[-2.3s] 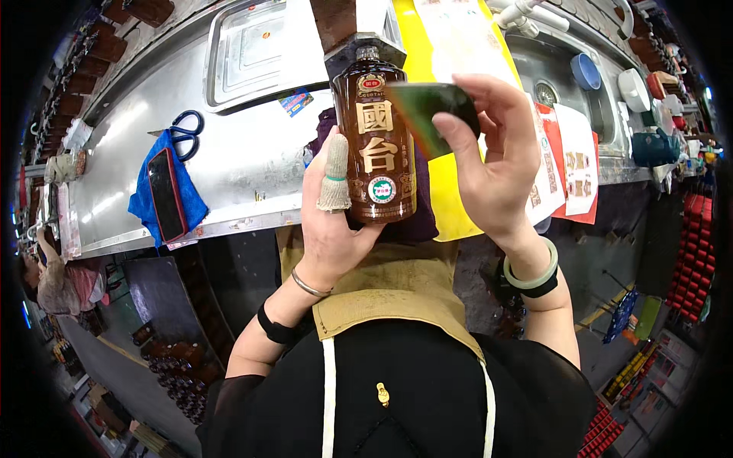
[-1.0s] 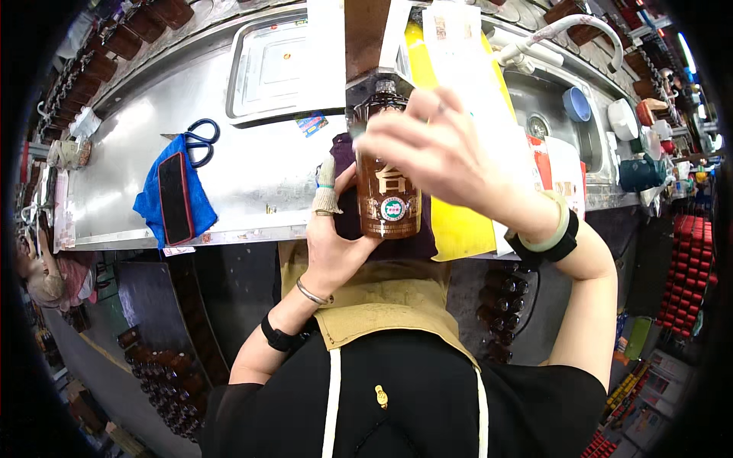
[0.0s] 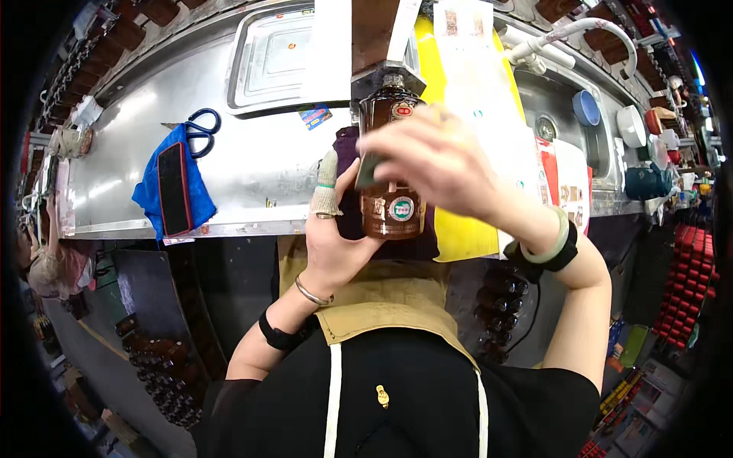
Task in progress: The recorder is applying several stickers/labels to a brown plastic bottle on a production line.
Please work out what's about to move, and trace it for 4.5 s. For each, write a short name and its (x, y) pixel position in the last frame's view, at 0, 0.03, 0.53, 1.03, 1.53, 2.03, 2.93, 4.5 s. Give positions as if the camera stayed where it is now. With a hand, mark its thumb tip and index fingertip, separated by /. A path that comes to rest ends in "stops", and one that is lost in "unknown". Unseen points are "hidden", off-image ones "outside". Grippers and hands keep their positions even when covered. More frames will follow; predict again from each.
dark green plastic scraper: (371, 169) (380, 134) (434, 93) (487, 154) (480, 163) (479, 166) (365, 198) (435, 143)
left hand: (387, 221)/(343, 156) (386, 221)/(340, 155) (396, 242)/(350, 155) (378, 198)/(397, 123) (381, 168)/(402, 104) (377, 234)/(406, 169) (377, 236)/(337, 175) (390, 223)/(375, 169)
right hand: (392, 160)/(376, 144) (396, 131)/(384, 114) (440, 98)/(438, 80) (495, 146)/(502, 134) (488, 155)/(495, 143) (482, 157)/(492, 137) (399, 208)/(377, 201) (448, 157)/(441, 141)

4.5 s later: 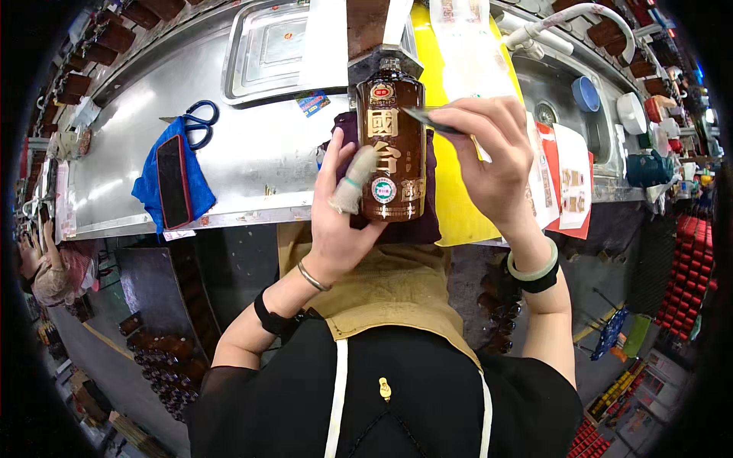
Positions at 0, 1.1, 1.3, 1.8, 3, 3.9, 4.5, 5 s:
dark green plastic scraper: (433, 121) (415, 179) (388, 240) (405, 222) (461, 192) (458, 183) (455, 179) (460, 187)
left hand: (391, 205)/(373, 150) (380, 197)/(355, 138) (383, 204)/(351, 142) (392, 201)/(363, 144) (368, 215)/(374, 196) (384, 206)/(424, 184) (375, 204)/(363, 148) (371, 212)/(360, 149)
right hand: (447, 135)/(439, 119) (429, 204)/(410, 191) (418, 248)/(397, 244) (420, 242)/(397, 229) (469, 182)/(473, 165) (465, 172)/(469, 156) (455, 169)/(461, 153) (467, 173)/(471, 164)

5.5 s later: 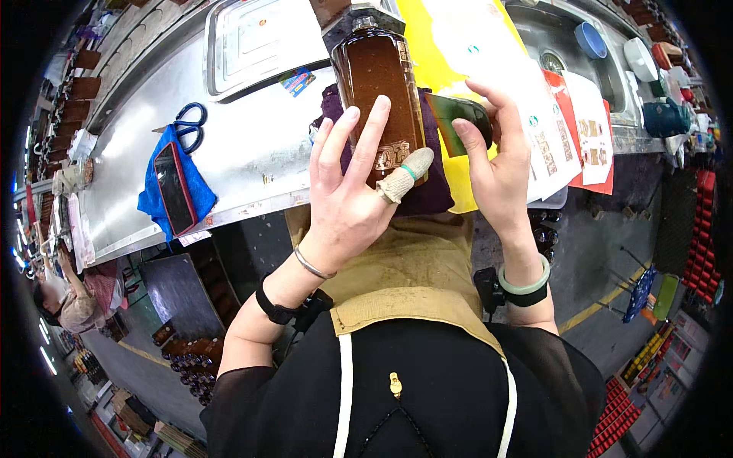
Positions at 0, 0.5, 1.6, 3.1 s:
dark green plastic scraper: (458, 123) (422, 166) hidden (432, 69)
left hand: (388, 178)/(425, 154) (374, 183)/(341, 119) (379, 187)/(356, 125) (386, 179)/(349, 120)
right hand: (456, 122)/(468, 94) (449, 167)/(432, 158) (396, 204)/(372, 194) (438, 78)/(438, 38)

